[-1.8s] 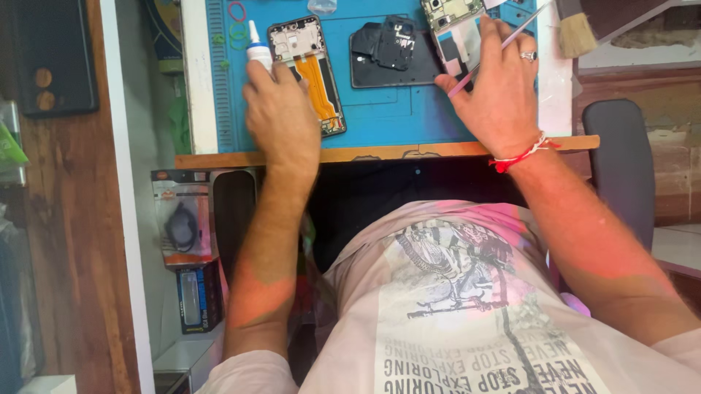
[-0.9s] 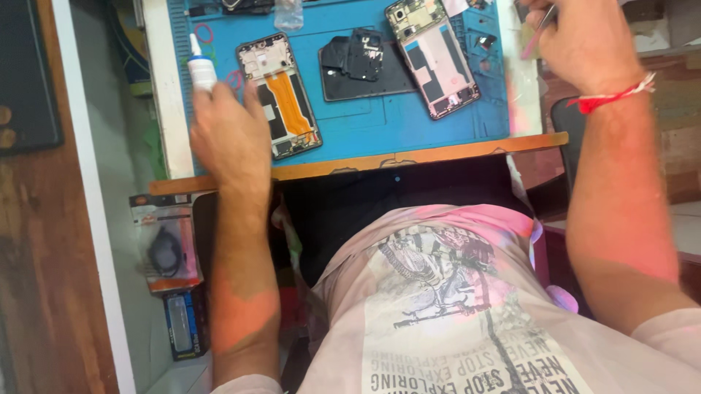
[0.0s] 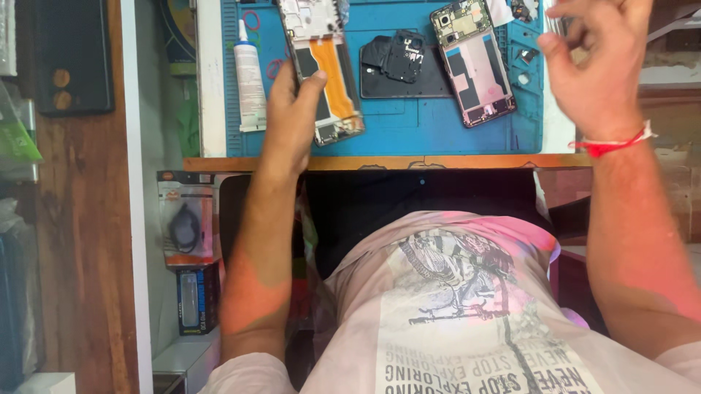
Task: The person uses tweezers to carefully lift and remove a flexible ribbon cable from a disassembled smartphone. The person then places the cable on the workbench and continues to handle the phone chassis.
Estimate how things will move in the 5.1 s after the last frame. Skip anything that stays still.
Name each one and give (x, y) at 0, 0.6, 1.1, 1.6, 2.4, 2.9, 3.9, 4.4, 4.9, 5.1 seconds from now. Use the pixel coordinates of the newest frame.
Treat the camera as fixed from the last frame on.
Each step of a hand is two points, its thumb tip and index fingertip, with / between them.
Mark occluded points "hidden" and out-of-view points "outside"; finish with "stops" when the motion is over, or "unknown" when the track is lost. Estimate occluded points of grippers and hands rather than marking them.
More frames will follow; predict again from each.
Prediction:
phone chassis with orange cable: (321, 66) (404, 121) (409, 125) (410, 127) (411, 129) (415, 130) (419, 127) (418, 126) (424, 130) (426, 130)
orange ribbon cable: (332, 79) (407, 135) (412, 140) (414, 141) (414, 148) (415, 151) (418, 152) (418, 150) (420, 156) (422, 157)
metal tweezers: (541, 40) (537, 55) stops
left hand: (322, 63)/(324, 47) (397, 141)/(401, 91) (401, 146)/(397, 94) (404, 148)/(404, 98) (404, 149)/(408, 100) (408, 146)/(403, 100) (412, 128)/(409, 110) (409, 124)/(405, 109) (417, 133)/(412, 117) (419, 134)/(413, 118)
right hand: (553, 46)/(559, 28) (421, 109)/(422, 84) (423, 113)/(427, 105) (423, 112)/(429, 107) (411, 113)/(419, 111) (411, 118)/(423, 117) (429, 129)/(447, 111) (428, 137)/(444, 121) (433, 129)/(444, 128) (435, 130)/(443, 126)

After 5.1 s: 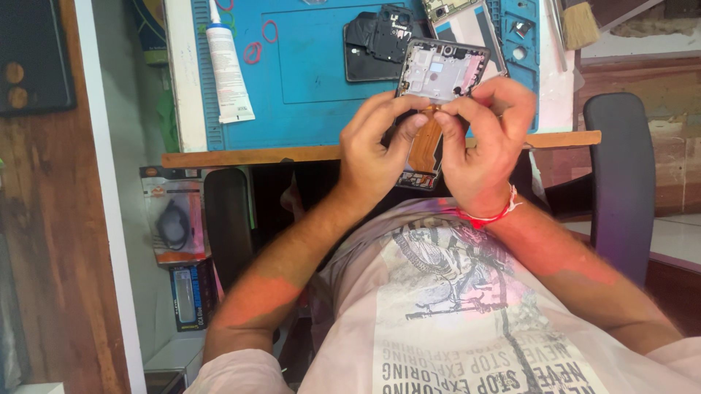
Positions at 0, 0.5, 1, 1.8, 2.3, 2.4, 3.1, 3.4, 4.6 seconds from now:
left hand: (424, 116)/(419, 98) (432, 124)/(423, 107) (426, 119)/(421, 111) (427, 120)/(419, 113) (424, 118)/(419, 114) (424, 118)/(419, 114) (421, 116)/(417, 114) (419, 115)/(418, 114) (415, 110)/(414, 88)
right hand: (441, 112)/(451, 107) (445, 121)/(454, 118) (440, 122)/(452, 121) (437, 121)/(450, 122) (439, 121)/(450, 120) (440, 120)/(450, 120) (443, 120)/(449, 120) (441, 119)/(449, 121) (431, 99)/(440, 94)

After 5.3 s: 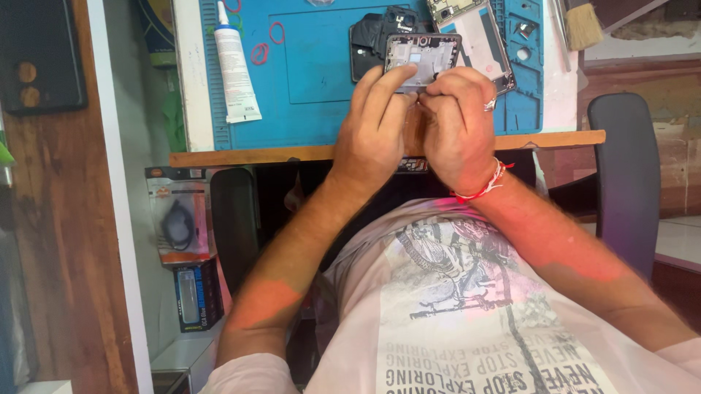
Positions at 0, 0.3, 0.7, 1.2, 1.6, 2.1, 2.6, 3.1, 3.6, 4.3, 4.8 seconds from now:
phone chassis with orange cable: (417, 103) (414, 103) (412, 101) (408, 102) (414, 102) (412, 104) (412, 106) (418, 103) (431, 82) stops
orange ribbon cable: (415, 129) (413, 130) (413, 134) (412, 135) (418, 135) (419, 140) (417, 137) (424, 130) (438, 117) (438, 129) (440, 134)
left hand: (407, 105)/(406, 96) (405, 107)/(403, 101) (405, 105)/(403, 102) (400, 124)/(393, 107) (408, 125)/(405, 109) (414, 126)/(414, 121) (418, 131)/(417, 114) (436, 146)/(422, 103) (431, 120)/(429, 94) (423, 125)/(429, 93) (427, 132)/(430, 91)
right hand: (428, 103)/(427, 99) (426, 106)/(427, 103) (428, 109)/(432, 108) (427, 120)/(434, 122) (432, 124)/(433, 116) (433, 126)/(429, 119) (430, 129)/(429, 114) (440, 114)/(437, 105) (444, 106)/(449, 75) (451, 119)/(451, 113) (448, 120)/(454, 120)

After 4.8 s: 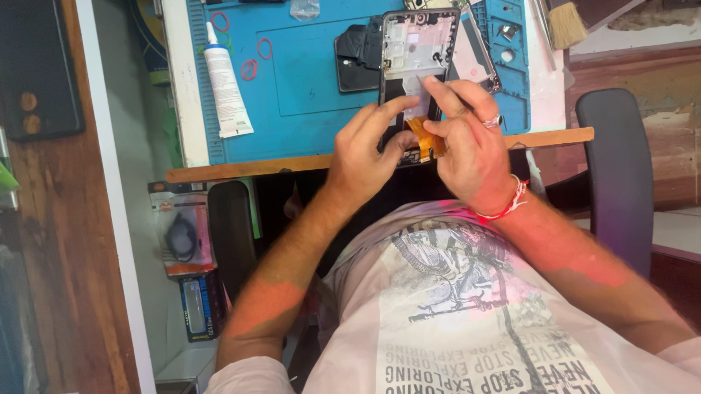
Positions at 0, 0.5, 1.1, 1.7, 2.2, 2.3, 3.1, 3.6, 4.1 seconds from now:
orange ribbon cable: (425, 138) (427, 141) (426, 144) (430, 145) (433, 146) (433, 146) (432, 150) (424, 150) (430, 164)
right hand: (432, 124)/(436, 124) (437, 130)/(439, 128) (441, 139)/(435, 135) (450, 141)/(439, 135) (450, 139)/(443, 136) (450, 141)/(444, 137) (436, 141)/(441, 139) (438, 139)/(430, 114) (427, 151)/(426, 145)

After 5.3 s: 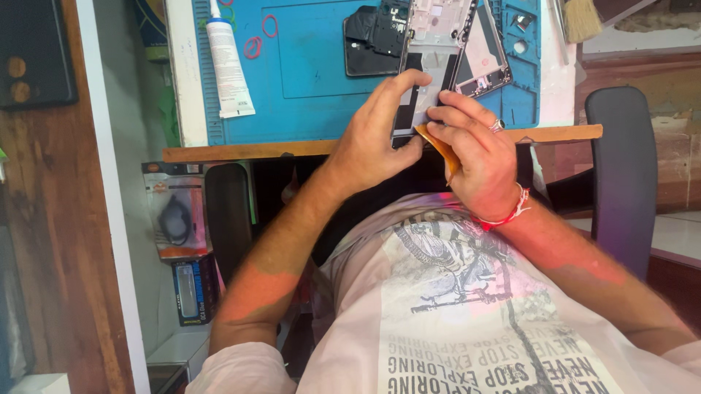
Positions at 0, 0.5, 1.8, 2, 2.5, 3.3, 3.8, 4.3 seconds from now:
phone chassis with orange cable: (430, 63) (429, 62) (429, 61) (425, 63) (419, 70) (375, 62) (375, 63) (381, 67)
orange ribbon cable: (442, 152) (443, 157) (442, 106) (443, 103) (436, 126) (398, 89) (396, 90) (405, 93)
metal tweezers: (559, 24) (559, 24) (559, 24) (559, 24) (559, 24) (595, 9) (580, 82) (501, 152)
left hand: (419, 137)/(423, 75) (419, 140)/(420, 76) (425, 134)/(417, 81) (418, 126)/(414, 81) (415, 119)/(409, 110) (392, 90)/(383, 79) (391, 88)/(383, 80) (403, 94)/(389, 88)
right hand: (431, 134)/(434, 126) (433, 141)/(431, 125) (447, 103)/(454, 60) (439, 96)/(455, 47) (451, 113)/(445, 65) (616, 33)/(615, 22) (565, 82)/(562, 82) (460, 144)/(457, 130)

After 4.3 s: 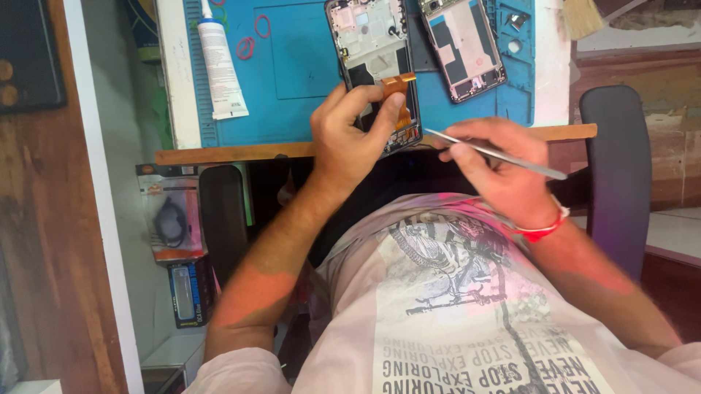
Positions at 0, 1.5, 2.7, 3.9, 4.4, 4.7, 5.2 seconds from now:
phone chassis with orange cable: (376, 70) (378, 76) (382, 78) (377, 82) (371, 84) (375, 82) (378, 80)
metal tweezers: (495, 154) (472, 164) (472, 161) (446, 183) (435, 192) (425, 197) (437, 188)
right hand: (455, 146)/(452, 132) (435, 148)/(435, 131) (438, 139)/(438, 131) (418, 163)/(416, 159) (413, 170)/(407, 165) (402, 175)/(400, 164) (405, 170)/(408, 157)

